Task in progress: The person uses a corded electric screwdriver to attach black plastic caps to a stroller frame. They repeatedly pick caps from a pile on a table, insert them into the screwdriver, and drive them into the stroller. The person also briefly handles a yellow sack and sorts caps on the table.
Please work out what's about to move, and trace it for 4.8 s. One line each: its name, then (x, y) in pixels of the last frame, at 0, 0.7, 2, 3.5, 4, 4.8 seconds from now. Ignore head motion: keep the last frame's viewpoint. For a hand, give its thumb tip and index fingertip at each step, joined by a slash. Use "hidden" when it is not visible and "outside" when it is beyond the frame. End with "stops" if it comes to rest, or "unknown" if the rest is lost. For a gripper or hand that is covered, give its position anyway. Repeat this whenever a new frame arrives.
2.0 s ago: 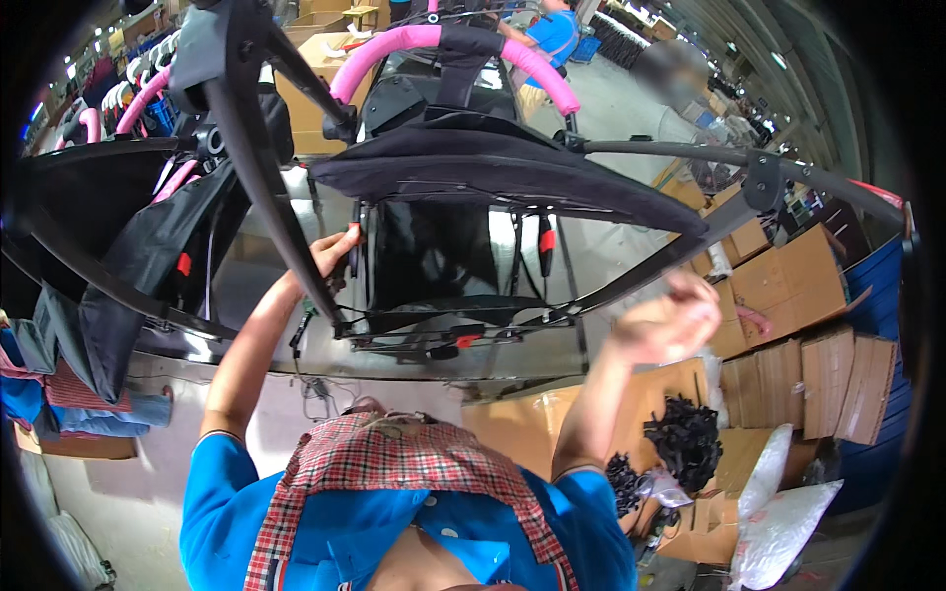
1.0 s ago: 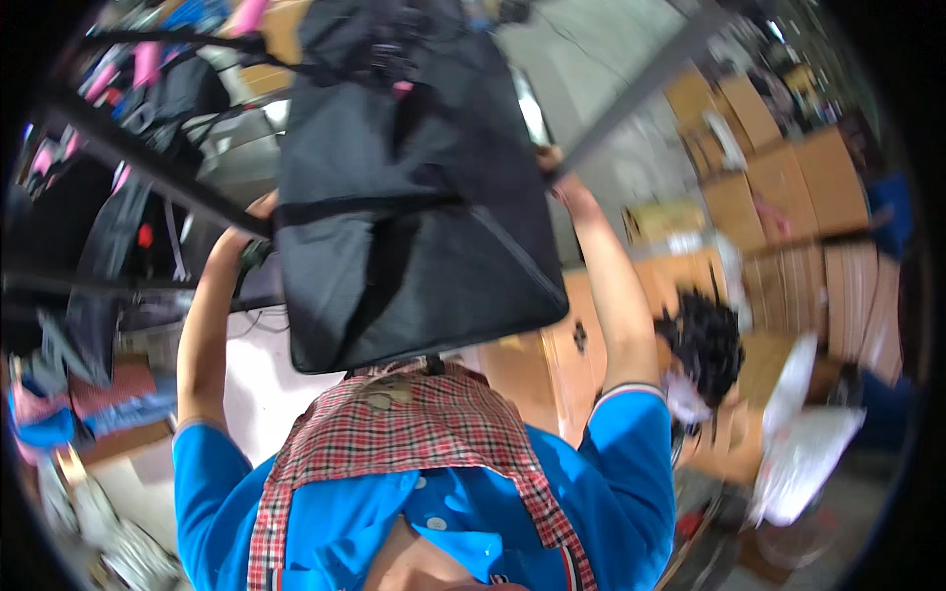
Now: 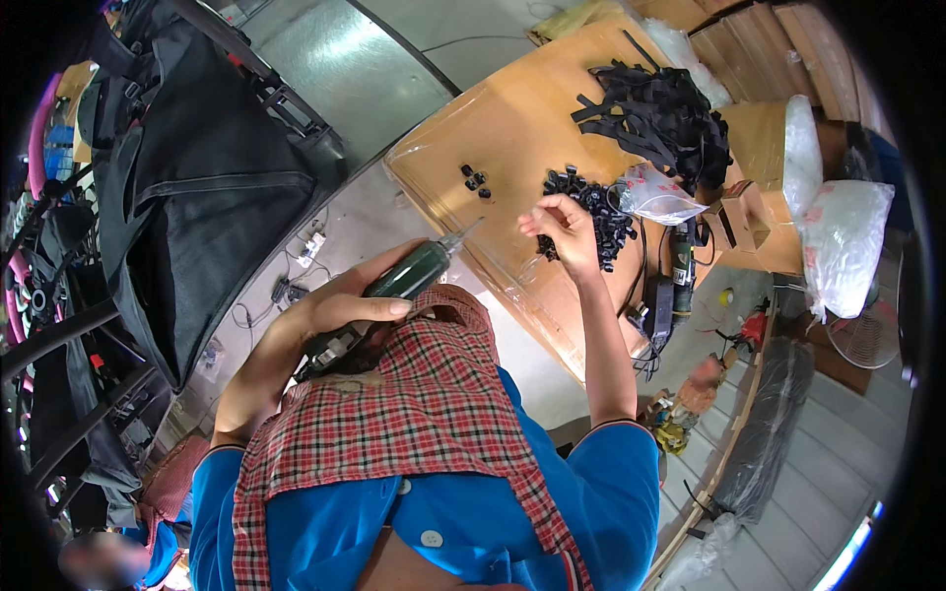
green corded electric screwdriver: (387, 295) (419, 304) (155, 383) (88, 403) (46, 370) (40, 368)
black stroller with pink bar: (200, 155) (200, 155) (200, 155) (24, 291) (27, 265) (51, 223)
small black plastic cap: hidden hidden (102, 199) (31, 336) hidden hidden
left hand: (410, 312)/(430, 253) (443, 343)/(455, 256) (173, 469)/(148, 280) (104, 451)/(73, 347) (65, 413)/(27, 319) (50, 422)/(28, 301)
right hand: (532, 214)/(532, 215) (516, 231)/(513, 235) (126, 207)/(86, 179) unknown

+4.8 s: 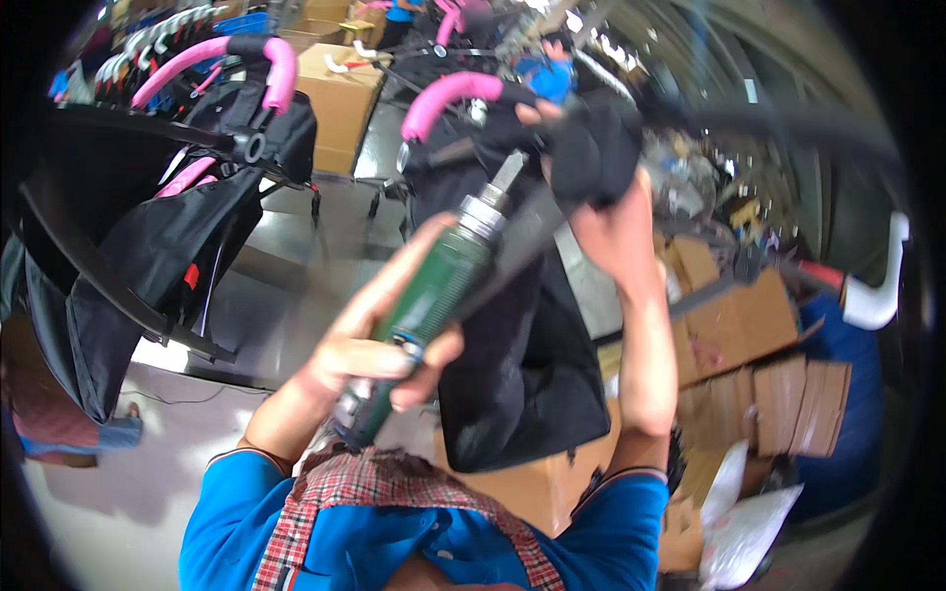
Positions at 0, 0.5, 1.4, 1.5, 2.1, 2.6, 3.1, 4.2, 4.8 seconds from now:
green corded electric screwdriver: (426, 307) (525, 495) (571, 520) (569, 521) (556, 527) (560, 522) (599, 502) (601, 408) (633, 403)
black stroller with pink bar: (503, 251) (510, 335) (510, 335) (510, 335) (510, 335) (510, 335) (510, 335) (600, 300) (608, 298)
small black plastic cap: hidden hidden hidden hidden hidden (575, 516) (647, 432) (694, 295) (722, 289)
left hand: (413, 375)/(441, 231) (522, 537)/(527, 459) (587, 540)/(575, 500) (583, 542)/(574, 502) (566, 550)/(563, 508) (570, 542)/(566, 498) (601, 536)/(613, 465) (625, 466)/(603, 326) (635, 412)/(655, 352)
right hand: (558, 178)/(545, 129) (605, 452)/(607, 446) (586, 501)/(586, 496) (592, 503)/(591, 495) (584, 511)/(576, 510) (573, 516)/(578, 513) (643, 440)/(652, 425) (666, 249)/(671, 216) (689, 263)/(701, 226)

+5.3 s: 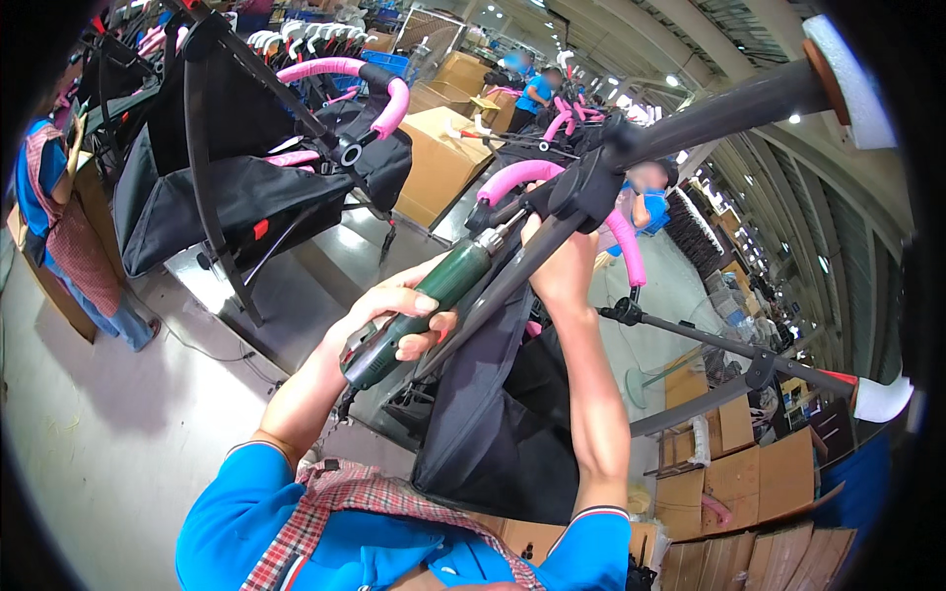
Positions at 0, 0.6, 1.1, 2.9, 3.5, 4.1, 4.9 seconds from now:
green corded electric screwdriver: (426, 303) (446, 310) (330, 416) (363, 388) (391, 450) (489, 538) (524, 576)
black stroller with pink bar: (525, 325) (542, 327) (517, 330) (547, 234) hidden hidden hidden
black stroller with pink bar: (259, 177) (259, 177) (259, 177) (259, 177) (476, 297) (511, 319) (511, 319)
left hand: (428, 305)/(468, 263) (431, 303)/(487, 281) (338, 388)/(351, 396) (372, 386)/(362, 390) (388, 455)/(393, 441) (506, 555)/(500, 531) outside/(538, 568)
right hand: (531, 220)/(535, 205) (552, 227)/(555, 201) (630, 387)/(617, 381) (525, 253)/(515, 265) (457, 420)/(475, 411) outside (566, 578)/(556, 579)

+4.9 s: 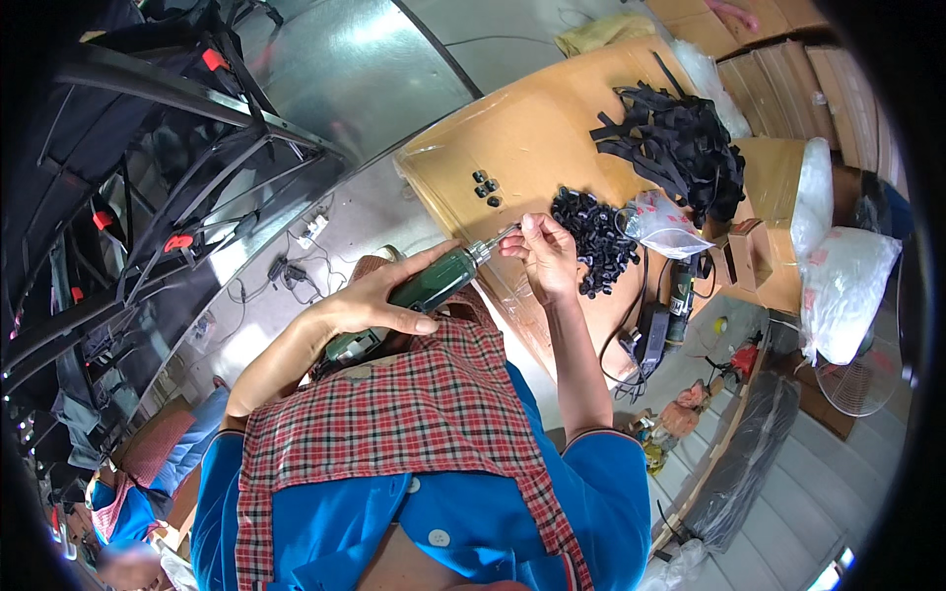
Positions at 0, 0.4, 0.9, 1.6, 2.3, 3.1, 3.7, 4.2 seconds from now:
green corded electric screwdriver: (417, 294) (408, 297) (397, 299) (376, 297) (276, 313) (139, 367) (135, 357) (135, 346)
black stroller with pink bar: (126, 163) (126, 163) (126, 163) (126, 163) (126, 163) (126, 163) (126, 163) (113, 121)
small black plastic cap: hidden hidden hidden hidden (536, 155) (111, 261) (99, 268) (95, 253)
left hand: (437, 337)/(455, 246) (432, 340)/(446, 249) (426, 344)/(429, 243) (379, 331)/(415, 240) (268, 350)/(309, 245) (134, 399)/(135, 305) (133, 399)/(134, 300) (130, 379)/(131, 286)
right hand: (526, 217)/(517, 225) (513, 215)/(504, 224) (500, 207)/(491, 218) (565, 189)/(567, 177) (526, 165)/(527, 151) (112, 254)/(103, 244) (122, 204)/(110, 192) (114, 197)/(117, 180)

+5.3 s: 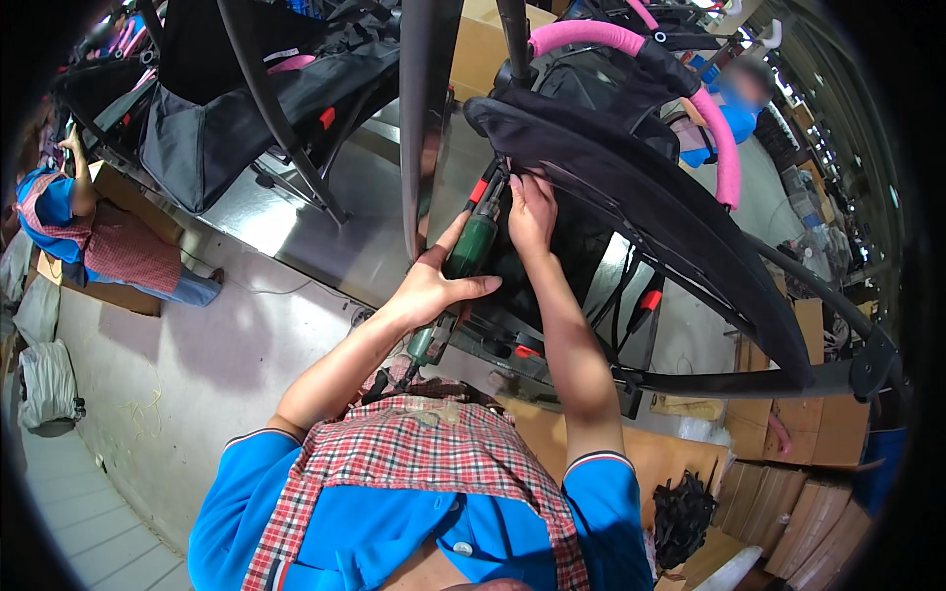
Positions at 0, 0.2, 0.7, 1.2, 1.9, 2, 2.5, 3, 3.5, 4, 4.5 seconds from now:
green corded electric screwdriver: (461, 266) (464, 263) (464, 257) (439, 309) (561, 467) (563, 470) (550, 457) (526, 390) (529, 347) (588, 326) (590, 321)
black stroller with pink bar: (599, 199) (599, 200) (606, 194) (561, 195) (561, 195) (561, 195) (561, 195) (561, 195) (582, 208) stops
small black plastic cap: hidden hidden hidden hidden (603, 453) (620, 443) (629, 423) (633, 358) (627, 290) hidden hidden
left hand: (498, 286)/(469, 219) (502, 284)/(471, 213) (490, 277)/(472, 207) (455, 336)/(464, 258) (563, 496)/(583, 440) (564, 502)/(587, 440) (546, 496)/(587, 422) (505, 431)/(564, 356) (532, 388)/(559, 302) (614, 359)/(604, 284) (615, 354)/(608, 280)
right hand: (510, 177)/(515, 176) (510, 176)/(515, 178) (511, 174)/(511, 183) (518, 280)/(527, 267) (611, 451)/(610, 452) (624, 443)/(618, 445) (640, 417)/(631, 419) (683, 310)/(682, 301) (656, 273)/(658, 259) (630, 253)/(641, 243) (627, 267)/(640, 246)

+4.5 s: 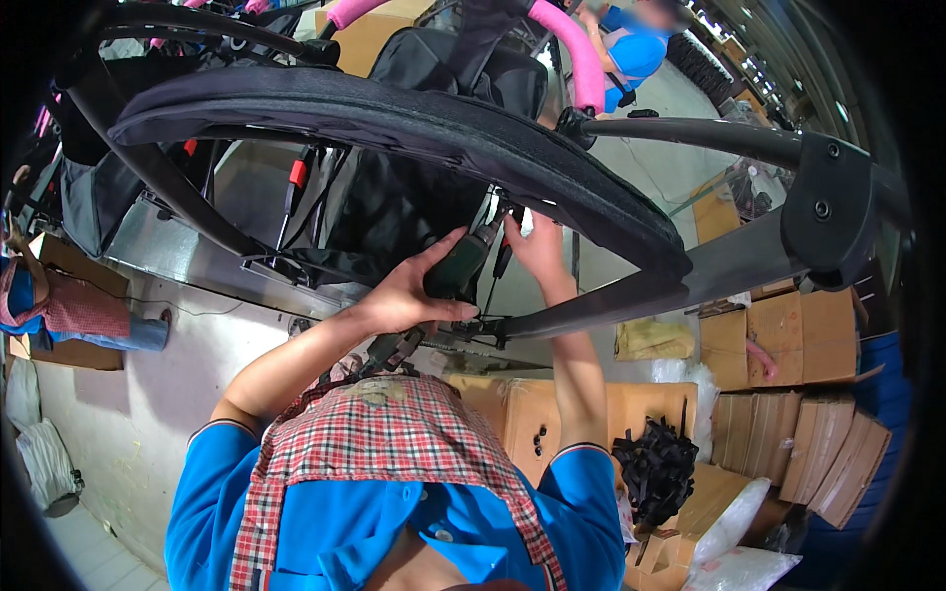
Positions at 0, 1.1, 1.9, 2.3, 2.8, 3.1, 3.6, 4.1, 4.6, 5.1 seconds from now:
green corded electric screwdriver: (440, 284) (445, 286) (455, 279) (327, 336) (289, 217) (255, 279) (220, 367) (405, 478) (447, 521) (434, 518)
black stroller with pink bar: (436, 163) (433, 159) (431, 150) (411, 147) (400, 147) (425, 177) (421, 286) stops
left hand: (473, 316)/(463, 233) (474, 315)/(464, 229) (477, 302)/(473, 234) (325, 346)/(353, 259) (311, 165)/(319, 186) (316, 170)/(325, 184) (246, 327)/(254, 336) (431, 501)/(438, 453) (456, 553)/(483, 495) (435, 552)/(465, 496)
right hand: (502, 216)/(512, 190) (518, 211)/(523, 197) (522, 203)/(524, 195) (510, 229)/(523, 199) (538, 204)/(525, 208) (527, 208)/(521, 211) (518, 430)/(521, 428) (566, 462)/(568, 458) (534, 493)/(529, 486) (506, 503)/(503, 498)

